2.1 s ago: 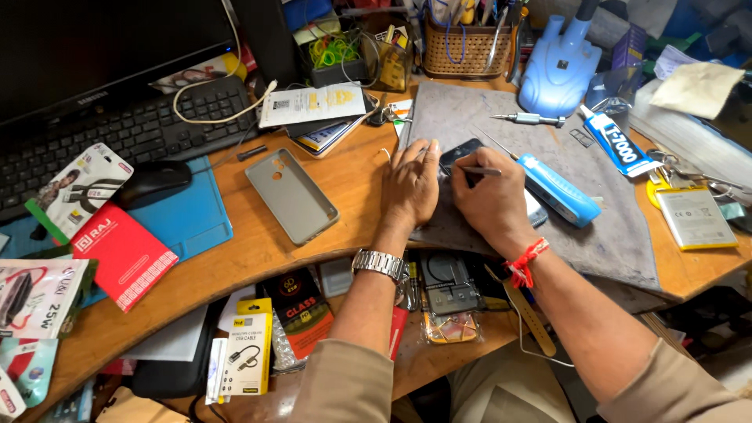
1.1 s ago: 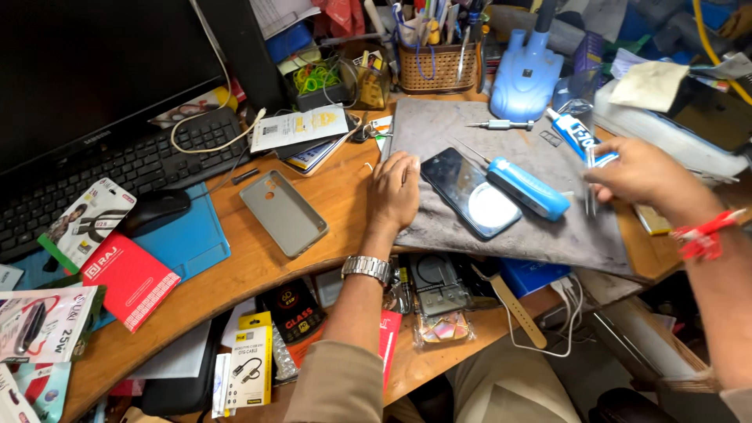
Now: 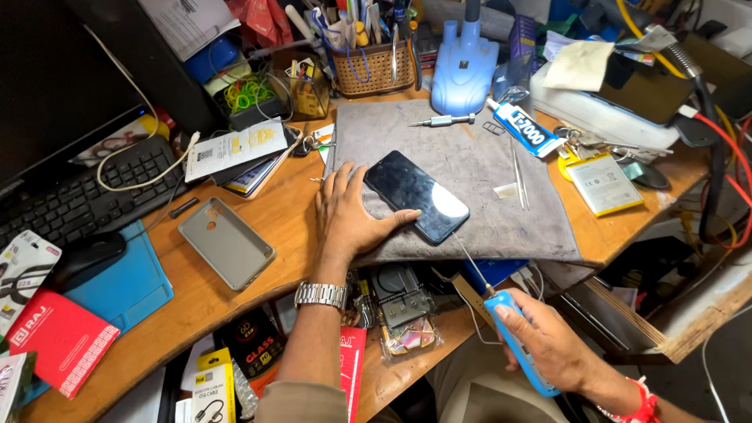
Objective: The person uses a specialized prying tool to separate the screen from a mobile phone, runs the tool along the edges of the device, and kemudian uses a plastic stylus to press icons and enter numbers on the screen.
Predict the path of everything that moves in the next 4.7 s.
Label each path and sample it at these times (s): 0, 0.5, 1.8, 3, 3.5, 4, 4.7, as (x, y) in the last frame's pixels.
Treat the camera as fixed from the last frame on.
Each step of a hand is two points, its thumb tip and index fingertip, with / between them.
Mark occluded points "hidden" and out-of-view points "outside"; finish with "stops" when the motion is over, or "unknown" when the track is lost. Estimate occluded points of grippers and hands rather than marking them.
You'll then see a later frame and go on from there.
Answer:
black smartphone with blue edges: (417, 196) (415, 196) (414, 196) (413, 197) (413, 197) (484, 236) (416, 205)
blue electric tool with metal rod: (522, 342) (513, 340) (506, 349) (508, 346) (505, 346) (629, 368) (532, 294)
left hand: (416, 217)/(363, 166) (416, 218)/(363, 167) (417, 218)/(362, 167) (417, 220)/(362, 168) (417, 219)/(361, 168) (486, 263)/(417, 210) (457, 243)/(446, 257)
right hand: (501, 309)/(495, 324) (491, 306)/(490, 325) (483, 314)/(479, 333) (478, 298)/(476, 324) (475, 299)/(472, 326) (582, 345)/(579, 327) (510, 303)/(523, 295)

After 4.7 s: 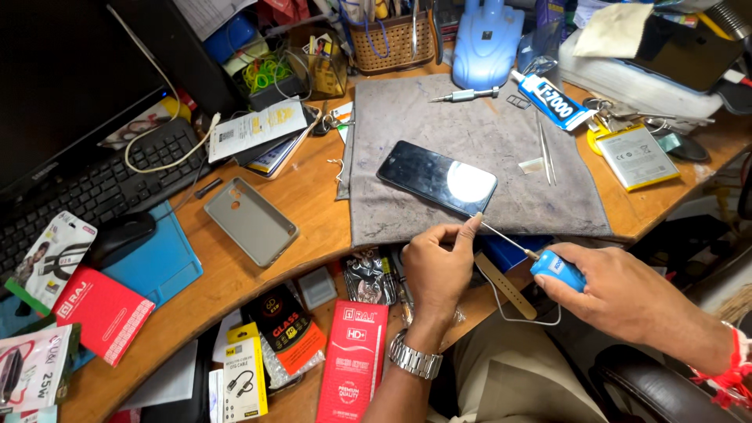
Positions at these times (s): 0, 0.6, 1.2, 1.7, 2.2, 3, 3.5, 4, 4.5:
blue electric tool with metal rod: (557, 270) (554, 277) (553, 275) (553, 271) (551, 270) (550, 268) (543, 261) (541, 256) (542, 253)
left hand: (480, 220)/(468, 235) (488, 221)/(472, 249) (489, 218)/(470, 247) (486, 218)/(470, 250) (484, 216)/(469, 251) (488, 220)/(470, 252) (465, 222)/(434, 237) (391, 184)/(372, 174) (378, 189)/(376, 172)
right hand: (535, 279)/(547, 272) (526, 285)/(545, 279) (530, 286)/(545, 274) (527, 283)/(545, 268) (525, 285)/(546, 270) (525, 281)/(545, 266) (520, 273)/(542, 261) (520, 269)/(540, 254) (528, 267)/(553, 254)

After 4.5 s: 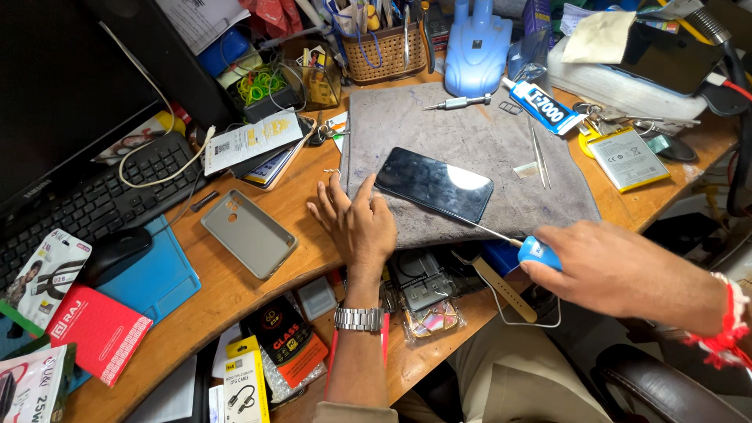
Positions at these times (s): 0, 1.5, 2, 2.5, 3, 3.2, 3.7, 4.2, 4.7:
black smartphone with blue edges: (434, 186) (434, 186) (434, 186) (434, 186) (431, 202) (415, 181) (407, 207) (398, 183) (396, 184)
blue electric tool with metal rod: (538, 254) (426, 213) (431, 208) (541, 229) (467, 161) (490, 158) stops
left hand: (373, 195)/(371, 177) (364, 196)/(370, 176) (362, 192)/(343, 175) (389, 178)/(373, 178) (399, 186)/(380, 192) (401, 178)/(395, 205) (350, 181)/(393, 157) (352, 155)/(404, 152) (361, 154)/(402, 137)
right hand: (524, 267)/(548, 254) (437, 227)/(459, 221) (423, 208)/(453, 207) (510, 198)/(510, 195) (463, 175)/(462, 141) (423, 213)/(428, 162) (485, 131)/(497, 123) (557, 105)/(552, 97) (549, 97)/(567, 94)

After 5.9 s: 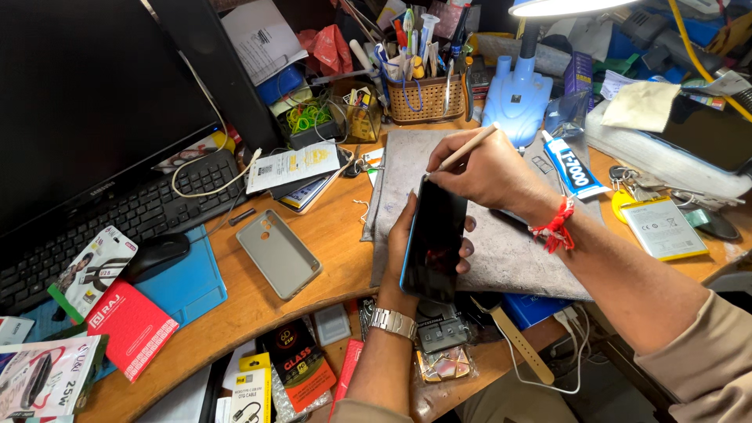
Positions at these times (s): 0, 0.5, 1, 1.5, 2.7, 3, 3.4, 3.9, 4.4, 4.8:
black smartphone with blue edges: (434, 239) (429, 244) (427, 246) (423, 242) (419, 250) (422, 230) (420, 234) (411, 239) (417, 238) (416, 243)
cream stylus-like stick: (464, 149) (459, 161) (457, 154) (458, 148) (435, 217) (432, 255) (434, 258) (455, 258) (459, 259) (455, 281)
left hand: (407, 192)/(458, 197) (404, 190)/(456, 202) (404, 189)/(458, 204) (400, 191)/(458, 205) (407, 191)/(453, 193) (414, 194)/(447, 195) (415, 196)/(447, 197) (409, 194)/(438, 191) stops
right hand: (434, 181)/(434, 175) (439, 185)/(431, 178) (436, 185)/(430, 180) (438, 176)/(438, 170) (413, 245)/(411, 240) (410, 274)/(406, 267) (406, 280)/(406, 273) (413, 285)/(412, 276) (415, 284)/(415, 276) (413, 288)/(413, 282)

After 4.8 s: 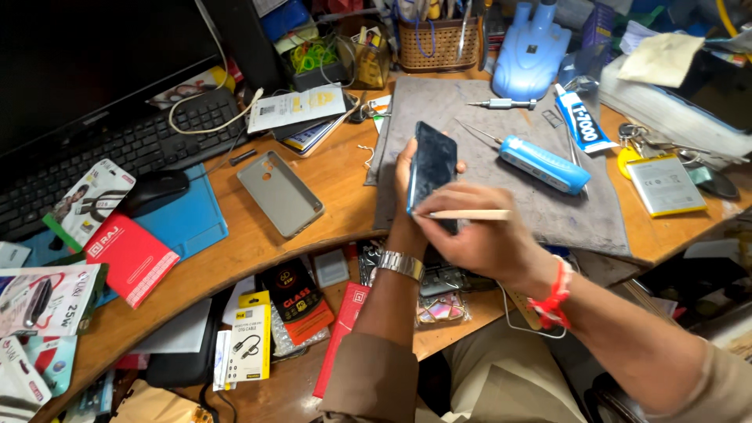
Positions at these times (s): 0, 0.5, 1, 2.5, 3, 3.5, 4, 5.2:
black smartphone with blue edges: (431, 173) (431, 175) (433, 176) (444, 168) (445, 162) (443, 164) (444, 166) (456, 165)
cream stylus-like stick: (465, 215) (470, 224) (481, 233) (566, 230) (558, 226) (555, 224) (543, 217) (553, 197)
left hand: (411, 137)/(445, 135) (411, 137)/(445, 134) (411, 140)/(445, 137) (401, 139)/(461, 143) (399, 141)/(457, 131) (393, 143)/(457, 134) (397, 142)/(462, 145) (410, 139)/(470, 139)
right hand: (423, 221)/(424, 215) (429, 224)/(431, 218) (438, 229)/(440, 223) (506, 223)/(511, 217) (504, 219)/(503, 210) (500, 218)/(503, 210) (495, 213)/(496, 203) (498, 191)/(501, 187)

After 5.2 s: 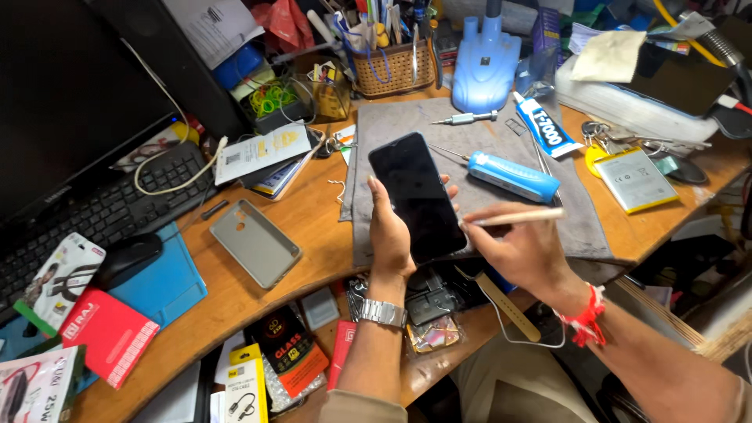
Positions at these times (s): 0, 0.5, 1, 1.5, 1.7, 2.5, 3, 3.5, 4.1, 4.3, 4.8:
cream stylus-like stick: (517, 217) (478, 203) (463, 226) (482, 220) (481, 222) (505, 189) (516, 199) (521, 194) (522, 189) (521, 188) (568, 217)
left hand: (367, 178)/(427, 169) (357, 183)/(392, 168) (361, 184)/(398, 168) (365, 183)/(400, 167) (364, 185)/(402, 166) (382, 179)/(409, 172) (410, 185)/(413, 181) (415, 181)/(418, 175) (417, 183)/(421, 177) (415, 182)/(422, 172) (389, 178)/(399, 162)
right hand: (462, 219)/(465, 214) (444, 192)/(435, 180) (432, 197)/(428, 174) (445, 194)/(439, 178) (444, 195)/(438, 179) (460, 170)/(440, 171) (452, 183)/(429, 190) (458, 183)/(442, 185) (456, 186)/(438, 189) (456, 190)/(437, 188) (513, 188)/(480, 183)

